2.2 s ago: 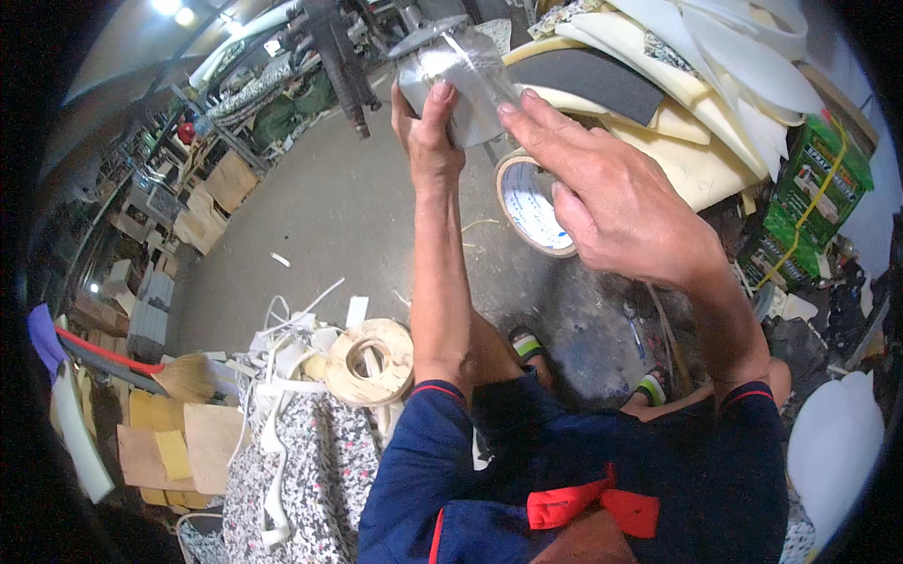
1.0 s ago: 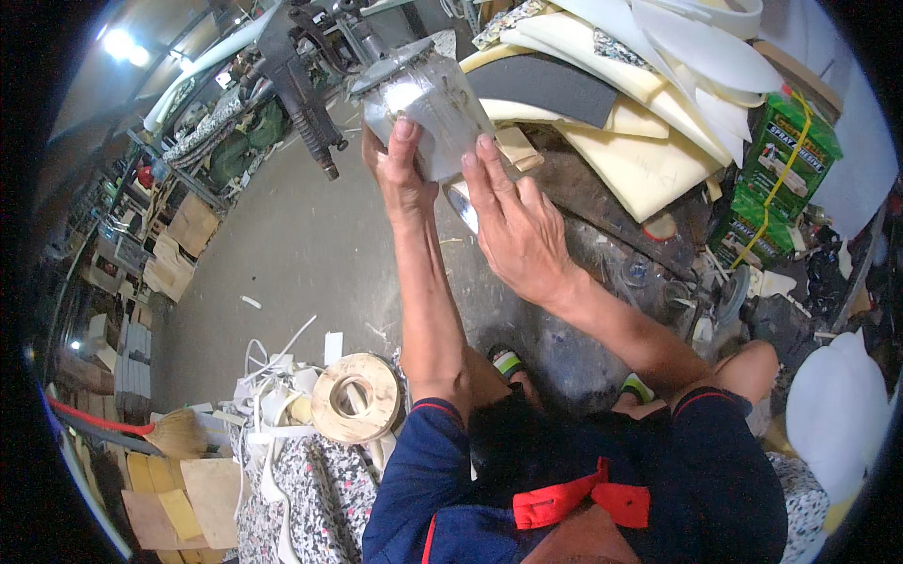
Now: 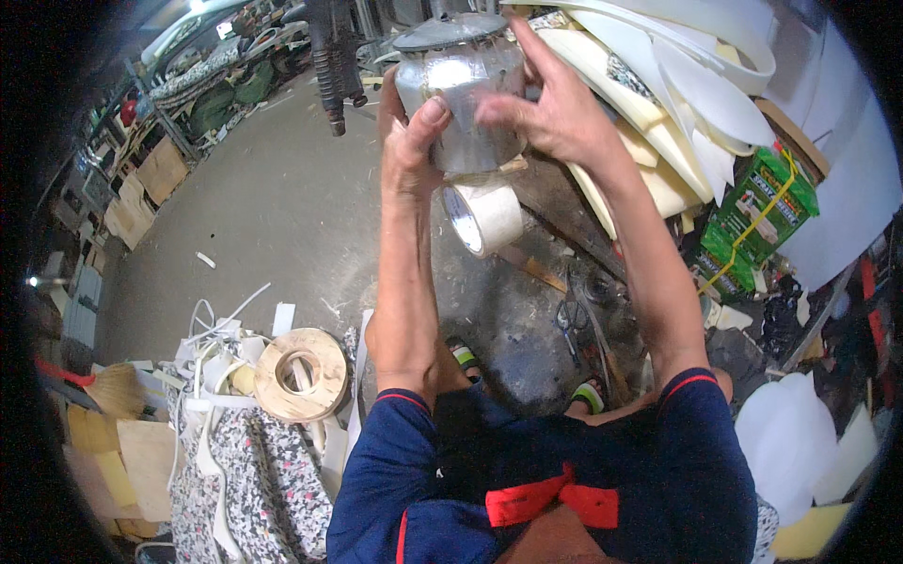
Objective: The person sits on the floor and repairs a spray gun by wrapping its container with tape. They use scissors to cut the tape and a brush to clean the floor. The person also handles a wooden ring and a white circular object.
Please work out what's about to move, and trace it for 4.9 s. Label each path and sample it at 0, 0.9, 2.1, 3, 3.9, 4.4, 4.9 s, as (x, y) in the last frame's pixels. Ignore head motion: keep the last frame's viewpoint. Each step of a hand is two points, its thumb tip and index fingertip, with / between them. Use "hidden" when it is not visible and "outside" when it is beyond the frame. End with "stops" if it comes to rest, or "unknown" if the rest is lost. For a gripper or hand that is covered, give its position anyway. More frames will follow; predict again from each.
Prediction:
metal spray gun with canister: (451, 78) (443, 84) (432, 102) (447, 224) (494, 319) (498, 323) (502, 317)
roll of clear tape: (483, 217) (460, 246) (469, 224) hidden (465, 272) (476, 283) (481, 284)
left hand: (437, 105)/(425, 63) (402, 105)/(400, 75) (459, 134)/(420, 95) (470, 259)/(435, 203) (480, 317)/(479, 297) (490, 333)/(478, 306) (504, 334)/(478, 306)
right hand: (467, 115)/(502, 26) (451, 180)/(527, 49) (496, 189)/(504, 161) (460, 229)/(449, 233) (465, 260)/(458, 263) (470, 270)/(467, 270) (476, 271)/(472, 270)

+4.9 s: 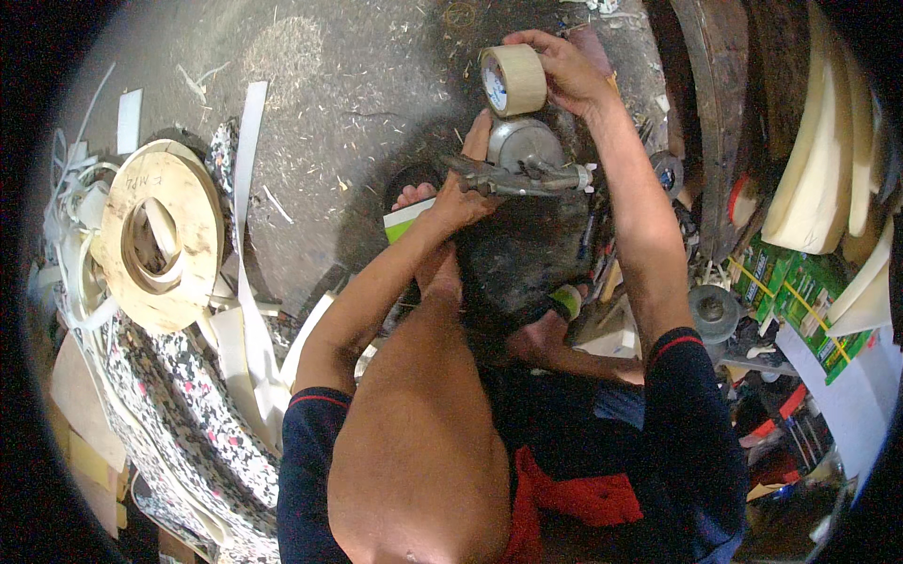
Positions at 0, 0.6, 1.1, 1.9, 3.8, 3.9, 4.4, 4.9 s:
roll of clear tape: (512, 79) (507, 74) (599, 112) (619, 220) (612, 212) (611, 213) (527, 255) (553, 259)
left hand: (512, 183)/(487, 116) (516, 137)/(448, 66) (536, 149)/(500, 72) (526, 142)/(545, 88) (477, 154)/(551, 136) (478, 155)/(551, 137) (476, 142)/(544, 126) (472, 127)/(526, 113)
right hand: (516, 53)/(502, 40) (479, 75)/(501, 36) (574, 68)/(583, 72) (608, 178)/(592, 166) (603, 235)/(587, 199) (601, 235)/(586, 198) (534, 251)/(522, 212) (528, 260)/(535, 228)

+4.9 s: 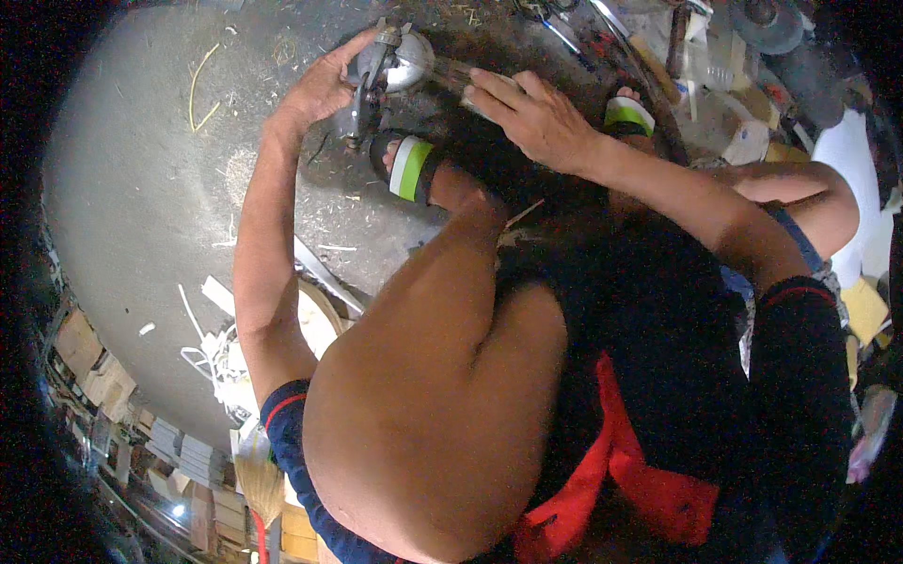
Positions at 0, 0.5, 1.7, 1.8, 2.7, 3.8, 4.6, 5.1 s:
roll of clear tape: (511, 96) (526, 98) hidden hidden (468, 98) (475, 104) (474, 109) (489, 135)
left hand: (369, 85)/(383, 35) (370, 95)/(381, 37) (361, 78)/(356, 74) (369, 62)/(372, 68) (335, 130)/(348, 138) (457, 83)/(454, 82) (460, 84)/(457, 83) (496, 121)/(485, 101)
right hand: (512, 116)/(474, 91) (530, 126)/(489, 102) (462, 121)/(433, 89) (461, 122)/(435, 85) (541, 73)/(542, 61) (594, 34)/(569, 26) (538, 8)/(507, 7) (550, 25)/(519, 14)

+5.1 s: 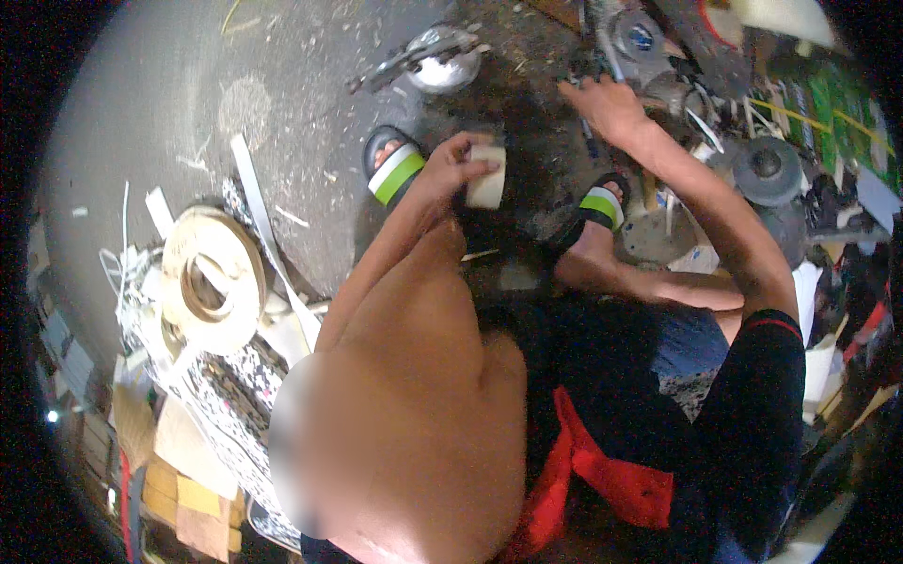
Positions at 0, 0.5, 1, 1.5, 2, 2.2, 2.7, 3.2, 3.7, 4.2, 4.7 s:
roll of clear tape: (485, 176) (492, 151) outside (731, 551) outside outside outside outside outside hidden hidden
black-handled scissors: (583, 63) (619, 87) stops
left hand: (496, 166)/(493, 143) (395, 88)/(416, 53) unknown
right hand: (582, 103)/(562, 82) (643, 167)/(648, 159) unknown

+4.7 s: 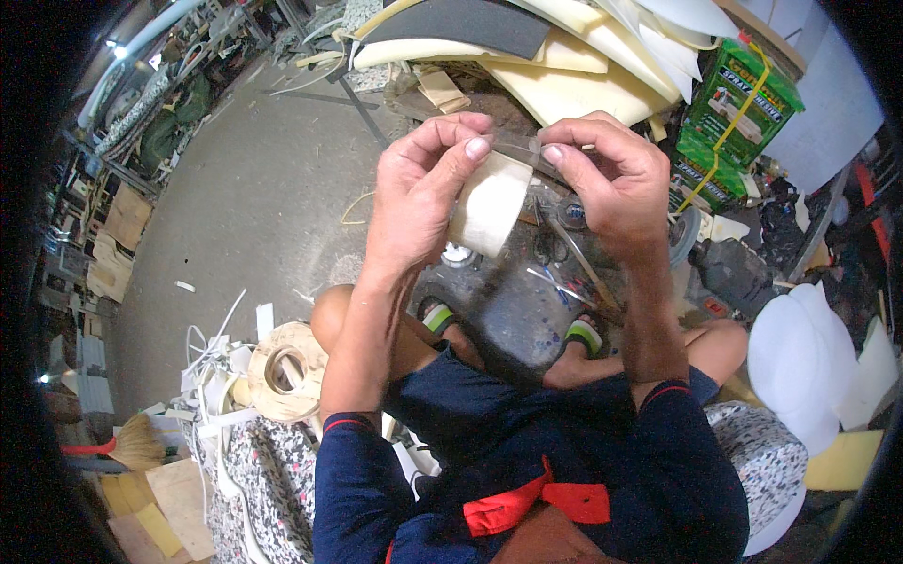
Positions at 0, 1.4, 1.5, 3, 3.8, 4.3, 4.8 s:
roll of clear tape: (490, 204) (499, 214) (499, 215) (490, 217) (525, 185) (498, 206) (468, 206)
left hand: (483, 140)/(484, 145) (487, 151)/(487, 156) (488, 153)/(487, 160) (477, 135)/(472, 129) (521, 187)/(522, 188) (487, 193)/(485, 220) (451, 201)/(466, 223)
right hand: (553, 151)/(546, 134) (537, 167)/(533, 145) (537, 169)/(535, 148) (515, 150)/(524, 145) (541, 166)/(546, 170) (511, 193)/(518, 184) (473, 206)/(468, 217)

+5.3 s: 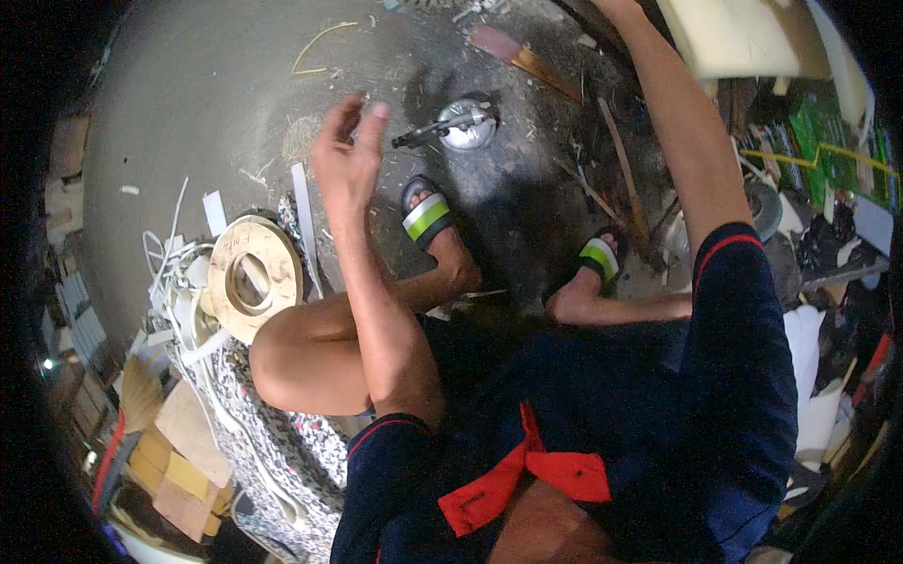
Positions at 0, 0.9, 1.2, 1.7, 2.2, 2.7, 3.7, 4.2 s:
metal spray gun with canister: (463, 124) (463, 124) (463, 124) (469, 127) (471, 127) (469, 127) (468, 118) (475, 32)
left hand: (381, 104)/(361, 98) (454, 147)/(437, 149) (404, 116)/(395, 131) (440, 125)/(445, 122) (445, 117)/(452, 118) (444, 113)/(446, 110) (447, 101)/(451, 115) (447, 21)/(427, 12)
right hand: outside (512, 130)/(495, 143) (496, 122)/(481, 135) (499, 127)/(488, 136) (500, 127)/(467, 138) (512, 116)/(490, 131) (443, 145)/(473, 139) (513, 42)/(530, 38)

